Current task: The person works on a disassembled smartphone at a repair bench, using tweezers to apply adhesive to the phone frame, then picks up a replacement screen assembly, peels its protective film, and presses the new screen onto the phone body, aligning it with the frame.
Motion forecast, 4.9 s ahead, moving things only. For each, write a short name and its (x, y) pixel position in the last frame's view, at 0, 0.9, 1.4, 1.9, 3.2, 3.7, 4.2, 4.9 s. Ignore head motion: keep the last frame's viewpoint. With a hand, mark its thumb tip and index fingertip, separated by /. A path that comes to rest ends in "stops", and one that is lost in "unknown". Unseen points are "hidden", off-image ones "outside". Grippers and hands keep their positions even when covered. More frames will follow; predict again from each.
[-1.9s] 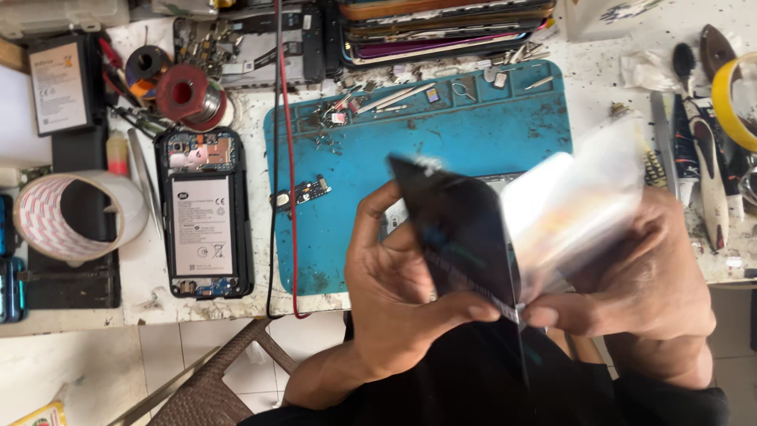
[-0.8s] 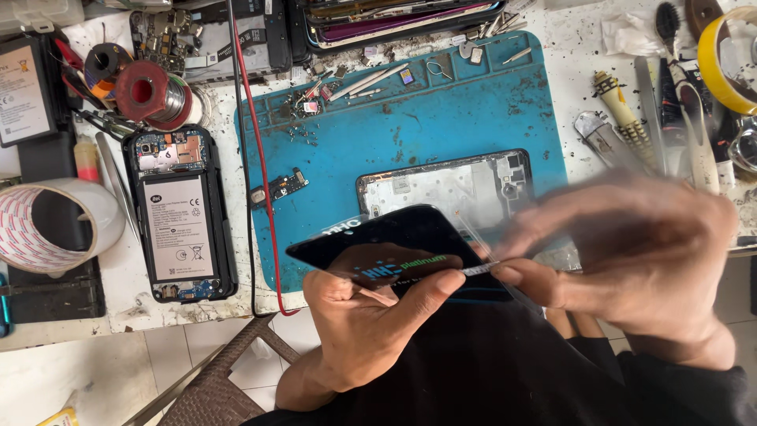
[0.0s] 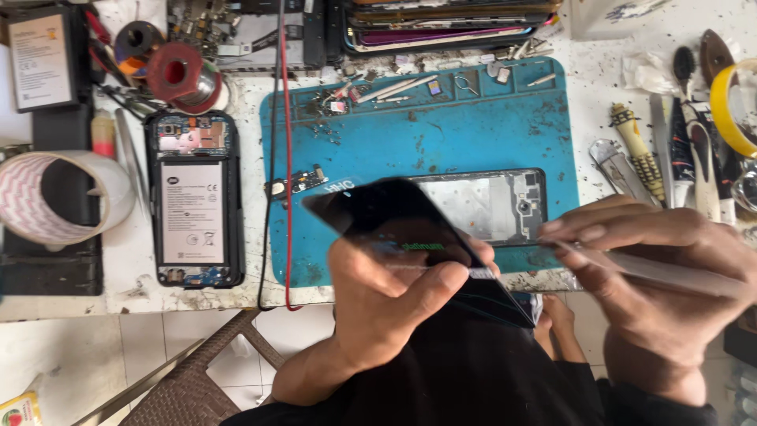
black replacement phone screen: (420, 248) (371, 301) (404, 214) (455, 171) hidden (412, 201) (452, 188) (452, 148)
clear protective film: (656, 270) (664, 185) (701, 191) hidden hidden hidden hidden hidden
left hand: (455, 268)/(441, 259) (375, 303)/(368, 262) (390, 226)/(377, 213) (447, 160)/(458, 140) (436, 177)/(430, 148) (421, 210)/(418, 203) (470, 203)/(465, 192) (417, 178)/(427, 142)
right hand: (575, 239)/(596, 237) (660, 194)/(708, 150) (726, 204)/(697, 216) unknown

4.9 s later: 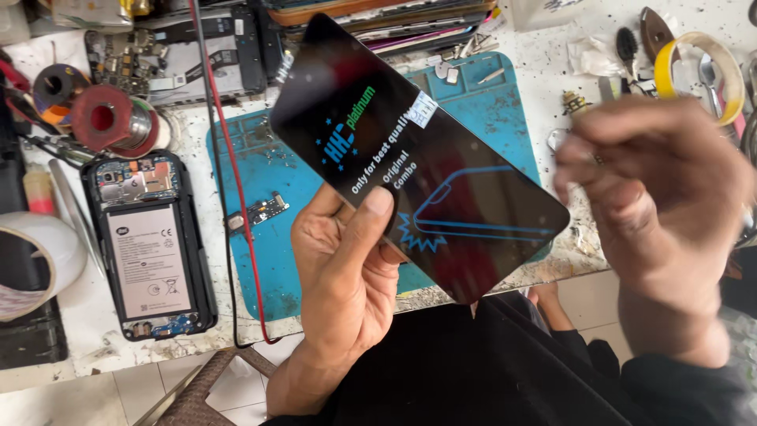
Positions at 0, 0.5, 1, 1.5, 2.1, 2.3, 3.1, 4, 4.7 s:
black replacement phone screen: (412, 163) (387, 153) (507, 351) (501, 358) (494, 370) (492, 373) (426, 340) (445, 192) (440, 204)
phone frame with silver interior: (438, 218) (438, 218) (438, 218) (438, 218) (438, 218) (438, 218) (438, 218) (438, 218) (425, 253)
left hand: (380, 199)/(386, 159) (405, 241)/(383, 194) (466, 402)/(476, 394) (459, 394)/(472, 392) (427, 398)/(448, 408) (419, 399)/(436, 403) (479, 313)/(483, 271) (384, 301)/(305, 208) (394, 285)/(308, 182)
right hand: (590, 209)/(584, 139) (525, 227)/(590, 146) (583, 330)/(596, 313) (586, 344)/(590, 311) (563, 350)/(586, 352) (564, 368)/(587, 356) (524, 293)/(535, 253) (514, 211)/(499, 178) (511, 219)/(491, 181)

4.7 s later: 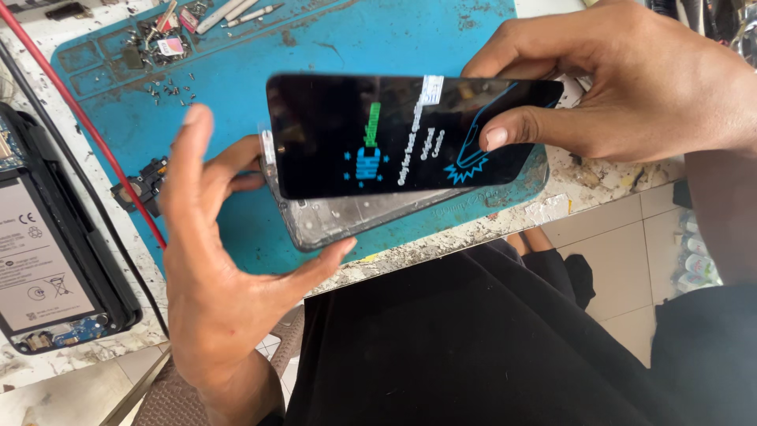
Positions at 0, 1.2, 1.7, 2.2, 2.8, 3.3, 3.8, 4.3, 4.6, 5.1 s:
black replacement phone screen: (405, 133) (401, 141) (390, 128) (410, 158) (402, 159) (390, 169) (383, 167) (388, 169) (385, 169) (379, 162)
phone frame with silver interior: (373, 211) (382, 224) (384, 208) (415, 220) (411, 216) (409, 221) (399, 227) hidden hidden hidden
left hand: (355, 241)/(193, 115) (373, 260)/(202, 115) (364, 262)/(189, 126) (371, 251)/(260, 106) (372, 250)/(267, 106) (367, 248)/(264, 124) (366, 257)/(254, 130) (374, 256)/(252, 114) (371, 255)/(259, 122) (349, 242)/(247, 116)
right hand: (494, 143)/(468, 94) (493, 128)/(458, 95) (488, 131)/(460, 90) (485, 122)/(458, 106) (481, 137)/(451, 76) (478, 171)/(436, 82) (494, 205)/(440, 96) (496, 207)/(451, 130) (488, 209)/(451, 141) (481, 201)/(465, 144)

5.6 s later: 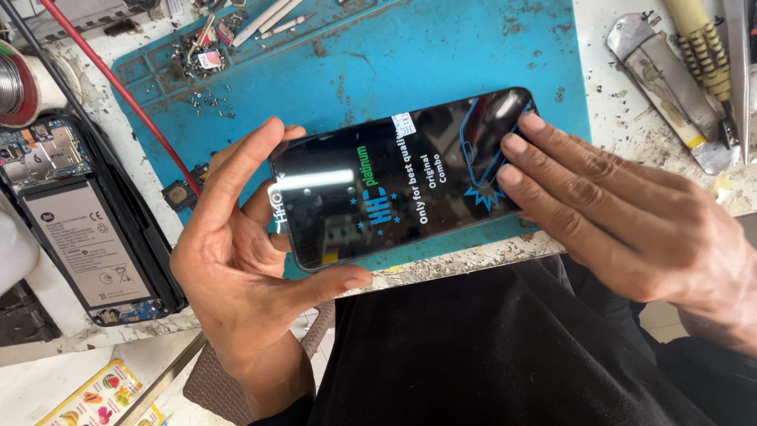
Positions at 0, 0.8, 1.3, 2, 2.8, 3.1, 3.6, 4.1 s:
black replacement phone screen: (405, 178) (354, 232) (387, 234) (376, 252) (391, 243) (382, 244) (311, 266) (298, 283)
phone frame with silver interior: hidden (343, 284) hidden hidden hidden hidden (316, 324) (302, 345)
left hand: (369, 274)/(269, 132) (287, 274)/(255, 99) (261, 209)/(371, 68) (261, 212)/(378, 90) (280, 202)/(393, 90) (277, 203)/(374, 89) (260, 333)/(200, 160) (311, 361)/(146, 220)
right hand: (528, 213)/(509, 171) (499, 353)/(501, 274) (512, 358)/(523, 319) (489, 399)/(488, 359) (440, 381)/(451, 370) (438, 396)/(445, 362) (464, 385)/(489, 311) (464, 305)/(477, 279)

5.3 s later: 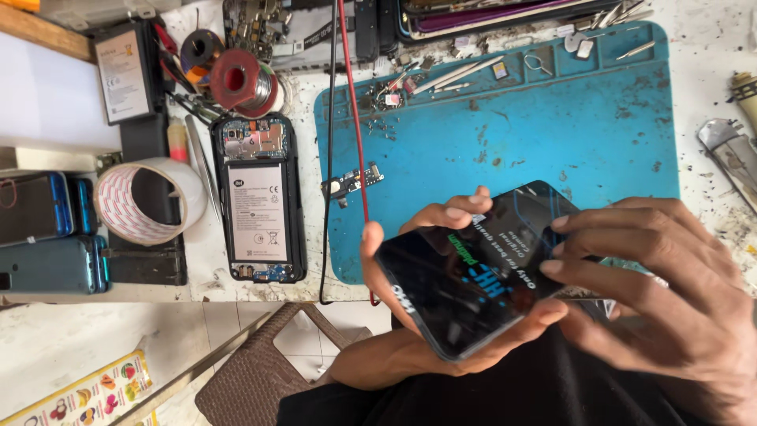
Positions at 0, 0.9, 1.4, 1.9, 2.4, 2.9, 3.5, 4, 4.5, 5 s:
black replacement phone screen: (479, 267) (514, 283) (515, 281) (516, 283) (523, 287) (567, 329) (499, 301) (509, 302) (530, 304) (542, 310)
left hand: (549, 325)/(381, 240) (421, 284)/(480, 252) (465, 314)/(446, 270) (445, 336)/(489, 294) (440, 360)/(510, 285) (432, 406)/(554, 331) (366, 263)/(425, 202) (432, 277)/(470, 171) (453, 276)/(515, 165) (465, 292)/(539, 161)
right hand: (549, 298)/(565, 268) (522, 381)/(533, 375) (529, 380)/(538, 360) (510, 408)/(535, 368) (539, 396)/(540, 403) (558, 424)/outside (608, 416)/(618, 405) (667, 417)/(650, 384) outside/(641, 425) outside

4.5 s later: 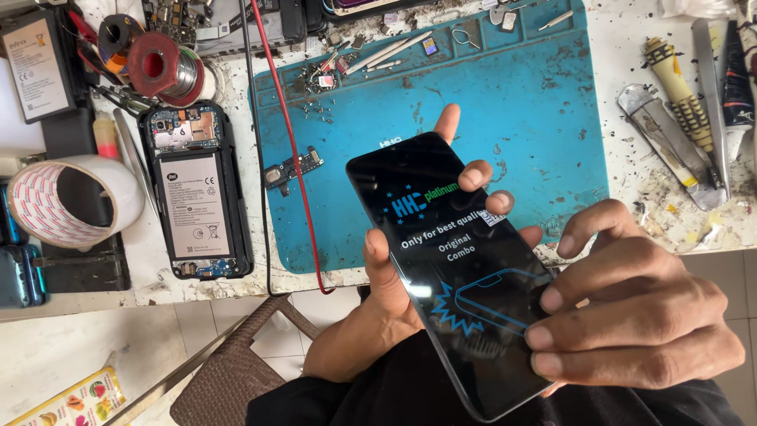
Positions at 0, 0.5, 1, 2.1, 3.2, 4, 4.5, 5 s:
black replacement phone screen: (459, 270) (469, 274) (439, 234) (423, 230) (399, 273) (397, 276) (399, 264) (493, 309)
phone frame with silver interior: hidden hidden (433, 273) (421, 278) (414, 325) (415, 331) (416, 314) hidden
left hand: (382, 248)/(447, 138) (395, 263)/(468, 132) (399, 252)/(360, 138) (402, 274)/(309, 158) (413, 342)/(268, 217) (382, 374)/(281, 219) (428, 338)/(277, 212) (417, 375)/(407, 388)
right hand: (543, 382)/(559, 373) (567, 402)/(567, 392) (596, 362)/(584, 283) (608, 330)/(565, 250) (512, 296)/(538, 252) (530, 285)/(545, 248) (527, 270)/(545, 239) (570, 267)/(527, 172)

